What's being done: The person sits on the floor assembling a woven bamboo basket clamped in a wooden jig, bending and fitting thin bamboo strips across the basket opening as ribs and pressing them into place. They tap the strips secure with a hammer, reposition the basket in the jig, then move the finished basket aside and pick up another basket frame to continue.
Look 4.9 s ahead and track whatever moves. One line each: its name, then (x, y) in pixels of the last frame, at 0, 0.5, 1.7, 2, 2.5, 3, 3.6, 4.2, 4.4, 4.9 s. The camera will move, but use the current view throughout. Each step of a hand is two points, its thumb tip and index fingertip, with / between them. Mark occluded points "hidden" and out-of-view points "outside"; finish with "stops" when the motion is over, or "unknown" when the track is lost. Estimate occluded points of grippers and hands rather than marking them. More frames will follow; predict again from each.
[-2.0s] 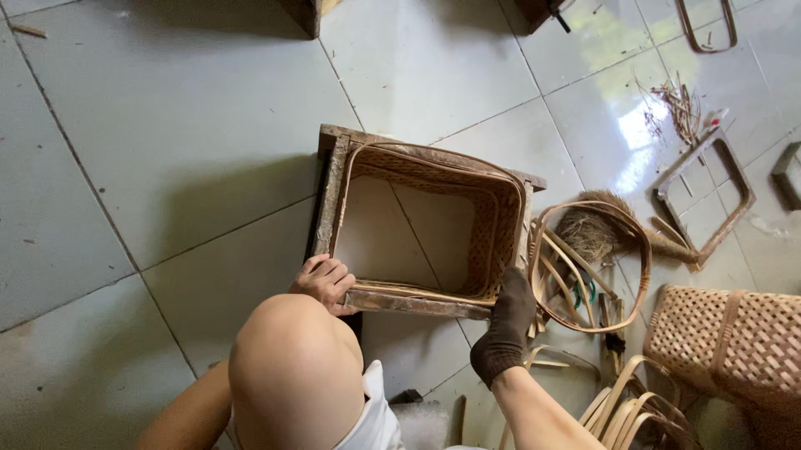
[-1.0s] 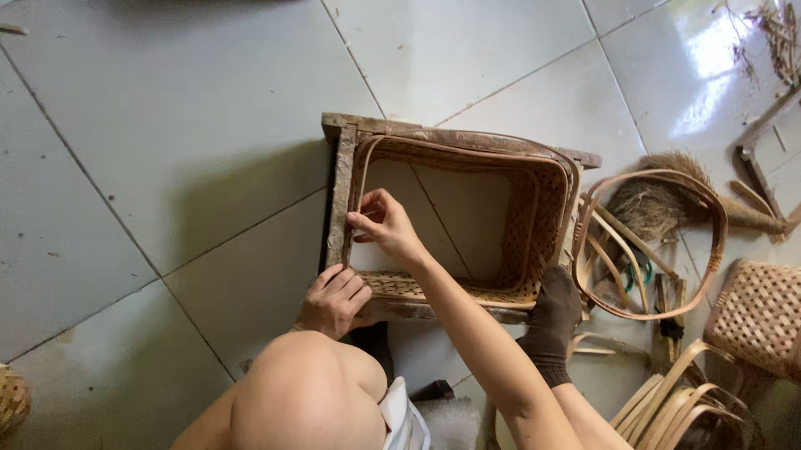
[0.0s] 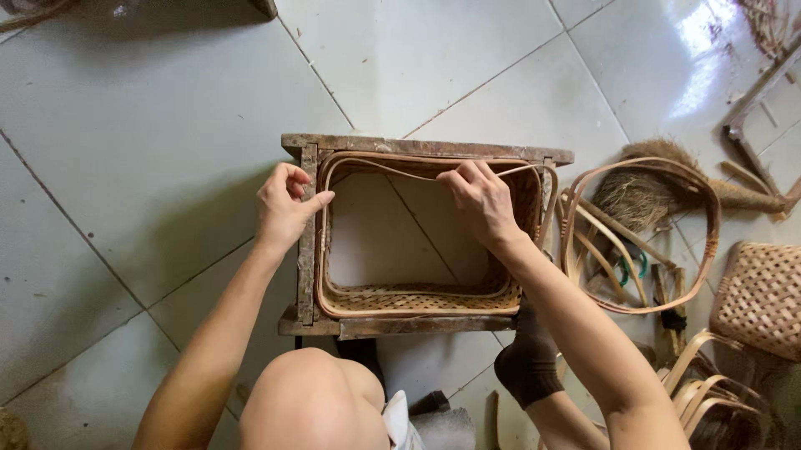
wooden jig frame: (425, 235) (425, 237) (425, 223) (422, 217) (426, 222) (432, 231) (433, 237) (440, 226) stops
thin pale bamboo rim loop: (434, 238) (433, 242) (420, 228) (418, 223) (427, 225) (434, 229) (419, 245) (433, 243) stops
left hand: (329, 192)/(305, 181) (353, 186)/(351, 167) (460, 189)/(458, 185) (455, 180)/(451, 179) (461, 182)/(460, 177) (458, 185)/(459, 180) (444, 199)/(442, 194) (470, 197)/(454, 135) (471, 198)/(450, 142) (467, 190)/(450, 145)
right hand: (454, 180)/(445, 175) (444, 178)/(437, 172) (550, 239)/(557, 230) (551, 221)/(552, 221) (553, 250)/(573, 233) (542, 321)/(534, 302) (544, 216)/(553, 173) (400, 328)/(412, 316) (401, 324)/(411, 313) (395, 304)/(404, 294)

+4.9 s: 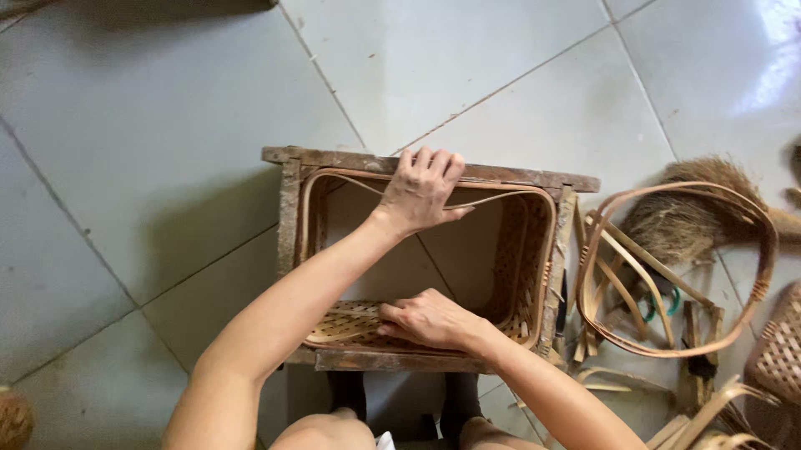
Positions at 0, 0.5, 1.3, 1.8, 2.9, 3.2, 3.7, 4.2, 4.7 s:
thin pale bamboo rim loop: (427, 264) (426, 263) (424, 264) (425, 266) (452, 273) (454, 275) (510, 325) stops
curved bamboo rib strip: (641, 273) (641, 273) (641, 273) (641, 273) (641, 273) (641, 273) (641, 273) (627, 264) (638, 277)
left hand: (468, 209)/(450, 159) (432, 234)/(449, 196) (319, 352)/(338, 333) (415, 372)/(426, 321) (467, 207)/(448, 165) (462, 210)/(445, 171) (400, 386)/(453, 336) (349, 322)/(413, 298) (374, 328)/(409, 301)
right hand: (382, 332)/(393, 319) (388, 341)/(387, 323) (405, 337)/(385, 320) (289, 249)/(303, 248) (287, 265)/(299, 259) (282, 277)/(275, 240) (621, 305)/(622, 296) (650, 318)/(660, 311) (532, 301)/(553, 284)

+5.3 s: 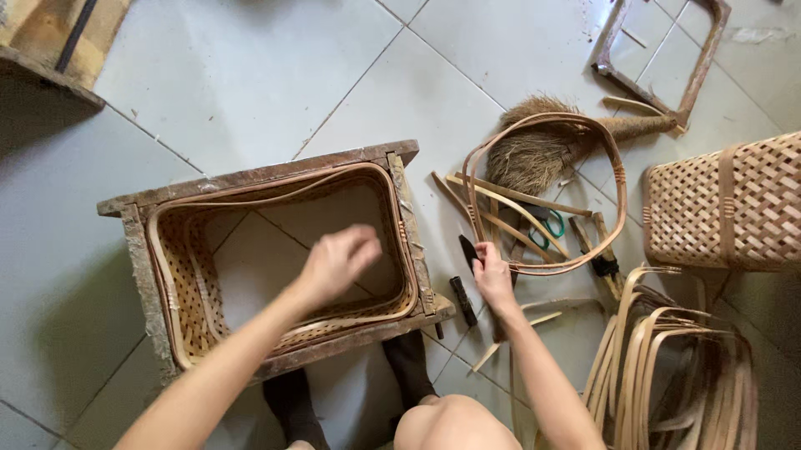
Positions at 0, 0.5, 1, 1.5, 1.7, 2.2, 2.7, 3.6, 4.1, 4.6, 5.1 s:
wooden jig frame: (283, 262) (283, 262) (283, 262) (283, 262) (283, 262) (283, 262) (238, 243) (280, 300) (192, 365) (197, 352) (248, 316)
open woven bamboo basket: (283, 265) (283, 265) (283, 265) (283, 265) (283, 265) (283, 265) (235, 243) (279, 295) (192, 367) (198, 353) (249, 316)
thin pale bamboo rim loop: (283, 262) (278, 262) (281, 264) (280, 267) (275, 268) (275, 268) (231, 242) (288, 280) (214, 342) (213, 337) (256, 311)
knife with wooden handle: (486, 283) (447, 297) (446, 288) (462, 272) (467, 293) (477, 299) stops
curved bamboo rib strip: (516, 207) (516, 207) (516, 207) (516, 207) (516, 207) (516, 207) (504, 200) (549, 170) (289, 258) (298, 257) (284, 257)
left hand: (380, 250)/(373, 236) (402, 206)/(364, 189) (404, 207)/(365, 190) (402, 208)/(363, 191) (403, 221)/(367, 201) (375, 355)/(396, 309) (297, 351)/(317, 306) (403, 361)/(393, 355) (394, 312)/(393, 283) (396, 299)/(392, 287) (369, 273)/(366, 265)
right hand: (475, 254)/(478, 240) (413, 241)/(421, 231) (411, 229)/(419, 224) (415, 233)/(417, 238) (436, 241)/(440, 235) (487, 256)/(484, 254) (545, 226)/(546, 227) (615, 104)/(612, 107) (212, 215)/(225, 208) (225, 210)/(243, 205) (216, 223)/(219, 214)

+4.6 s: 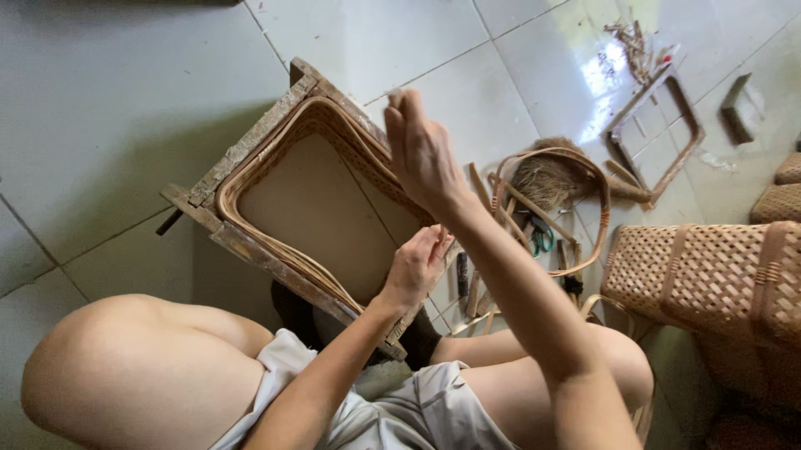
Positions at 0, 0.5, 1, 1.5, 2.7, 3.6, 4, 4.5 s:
wooden jig frame: (319, 210) (322, 214) (335, 218) (330, 225) (330, 225) (330, 225) (330, 225) (332, 214)
open woven bamboo basket: (323, 210) (325, 213) (336, 217) (332, 224) (332, 224) (332, 224) (332, 224) (333, 213)
thin pale bamboo rim loop: (323, 207) (325, 214) (336, 217) (332, 224) (332, 224) (332, 224) (332, 224) (333, 213)
curved bamboo rib strip: (422, 169) (364, 178) (359, 187) (366, 187) stops
curved bamboo rib strip: (541, 211) (541, 211) (541, 211) (541, 211) hidden (543, 234) (545, 226) (430, 172)
left hand: (448, 240)/(445, 231) (410, 223)/(408, 217) (404, 225)/(403, 229) (305, 176)/(305, 180) (380, 252)/(376, 248) (370, 326)/(369, 307) (386, 316)/(384, 290) (423, 281)/(418, 244)
right hand: (386, 112)/(393, 115) (310, 130)/(313, 125) (297, 137)/(303, 132) (330, 137)/(328, 135) (501, 186)/(504, 188) (487, 185)/(490, 190) (525, 203)/(524, 202) (427, 140)/(412, 142)

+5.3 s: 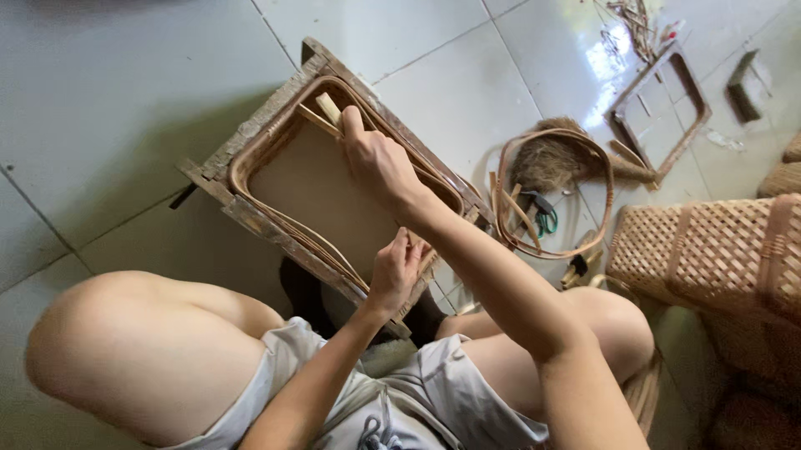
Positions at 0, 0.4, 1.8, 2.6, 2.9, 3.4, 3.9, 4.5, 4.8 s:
wooden jig frame: (338, 190) (350, 191) (378, 158) stops
open woven bamboo basket: (340, 190) (352, 191) (379, 158) stops
thin pale bamboo rim loop: (340, 190) (352, 191) (379, 158) stops
curved bamboo rib strip: (369, 169) (350, 191) (374, 157) stops
dark-headed hammer: (543, 207) (543, 207) (543, 207) (543, 207) (544, 219) (581, 210) (531, 225) (485, 263) (474, 249)
left hand: (421, 242)/(418, 235) (395, 228)/(389, 218) (258, 184)/(239, 148) (343, 273)/(362, 231) (379, 275)/(382, 235) (361, 278)/(384, 236) (367, 271)/(386, 230) stops
right hand: (339, 135)/(351, 135) (303, 162)/(300, 150) (445, 205)/(430, 182) (478, 252)/(484, 243) (522, 225)/(531, 228) (567, 211)/(569, 212) (524, 248)/(520, 238) (472, 293)/(472, 282) (468, 290)/(463, 264)

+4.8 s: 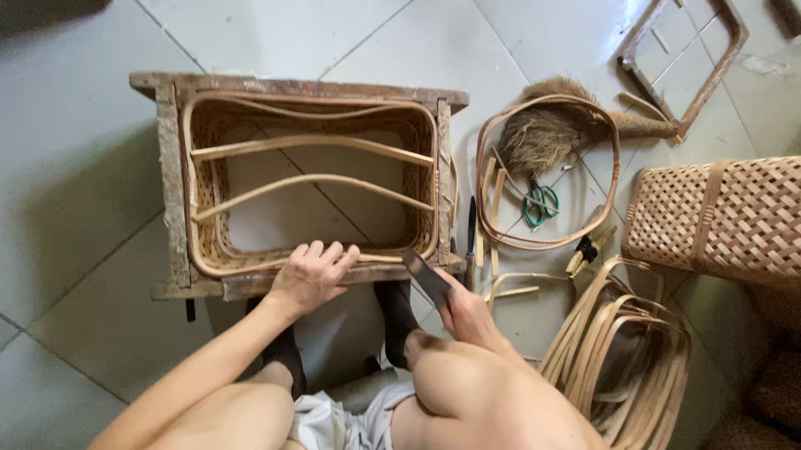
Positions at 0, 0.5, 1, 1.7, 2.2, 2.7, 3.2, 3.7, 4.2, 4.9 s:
knife with wooden handle: (471, 250) (471, 250) (471, 250) (471, 250) (471, 250) (471, 250) (471, 250) (471, 250) (471, 253) (438, 293)
dark-headed hammer: (432, 283) (460, 269) (475, 210) (450, 109) (221, 78) (228, 60) (496, 194) (461, 300) stops
left hand: (343, 289)/(353, 248) (344, 291)/(352, 249) (344, 290)/(352, 249) (349, 288)/(355, 247) (357, 282)/(359, 241) (361, 279)/(361, 240) (355, 293)/(358, 249) (349, 297)/(354, 258) (353, 280)/(355, 259) (356, 273)/(357, 250)
right hand: (446, 309)/(439, 278) (459, 292)/(459, 274) (462, 235)/(467, 221) (452, 135)/(454, 136) (291, 120)/(276, 89) (297, 99)/(286, 76) (496, 234)/(508, 227) (447, 322)/(463, 310) (461, 248)/(474, 229) (413, 290)/(398, 260)

